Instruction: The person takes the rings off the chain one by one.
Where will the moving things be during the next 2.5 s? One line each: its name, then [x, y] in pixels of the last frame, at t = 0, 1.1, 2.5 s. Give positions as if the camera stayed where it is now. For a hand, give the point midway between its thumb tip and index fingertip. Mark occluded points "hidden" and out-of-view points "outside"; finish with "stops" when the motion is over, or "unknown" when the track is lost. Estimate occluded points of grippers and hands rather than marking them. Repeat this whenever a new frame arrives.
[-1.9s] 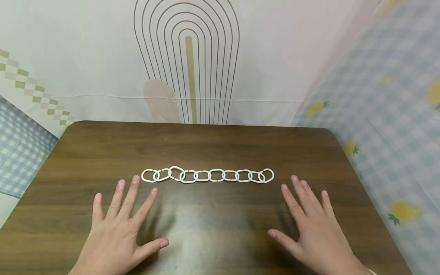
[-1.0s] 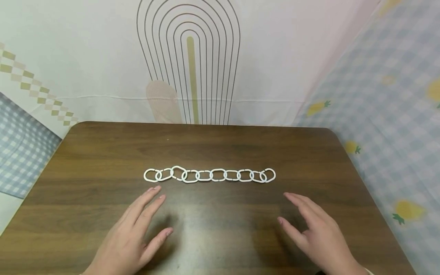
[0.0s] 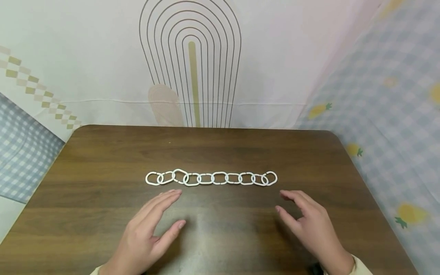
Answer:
left hand: [182, 207] [195, 194] [221, 183]
right hand: [280, 201] [274, 193] [273, 191]

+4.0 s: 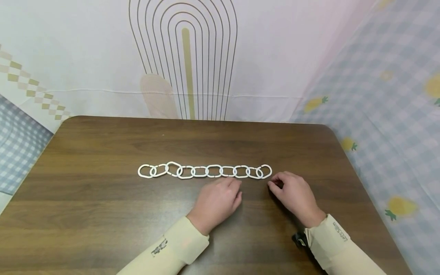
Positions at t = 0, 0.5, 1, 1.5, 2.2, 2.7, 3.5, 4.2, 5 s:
white plastic C-ring: [264, 172] [264, 172] [264, 172] [264, 172] [264, 172] [263, 172] [262, 173] [258, 177] [259, 182]
left hand: [239, 189] [244, 185] [248, 183] [252, 178] [255, 179] [256, 176] [252, 172] [249, 172] [251, 176]
right hand: [272, 183] [272, 182] [274, 178] [275, 175] [274, 174] [271, 173] [271, 171] [265, 173] [264, 178]

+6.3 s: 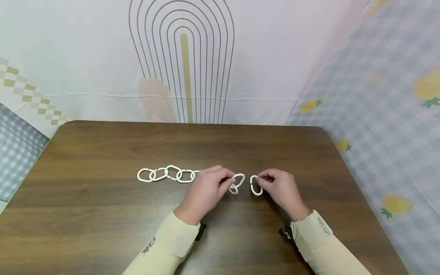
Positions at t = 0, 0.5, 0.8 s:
white plastic C-ring: [256, 185] [262, 184] [266, 179]
right hand: [258, 178] [263, 177] [269, 174]

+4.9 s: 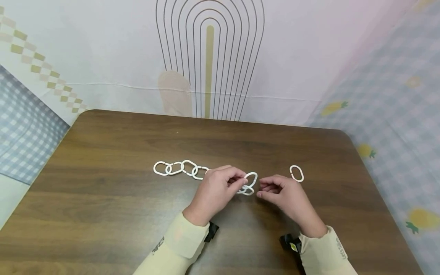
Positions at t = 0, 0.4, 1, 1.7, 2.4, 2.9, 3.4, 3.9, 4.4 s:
white plastic C-ring: [250, 180] [251, 180] [248, 179] [246, 178] [243, 179] stops
left hand: [248, 180] [249, 180] [247, 179] [244, 176] [243, 176] stops
right hand: [259, 188] [252, 194] [248, 190] [251, 186] [254, 183] stops

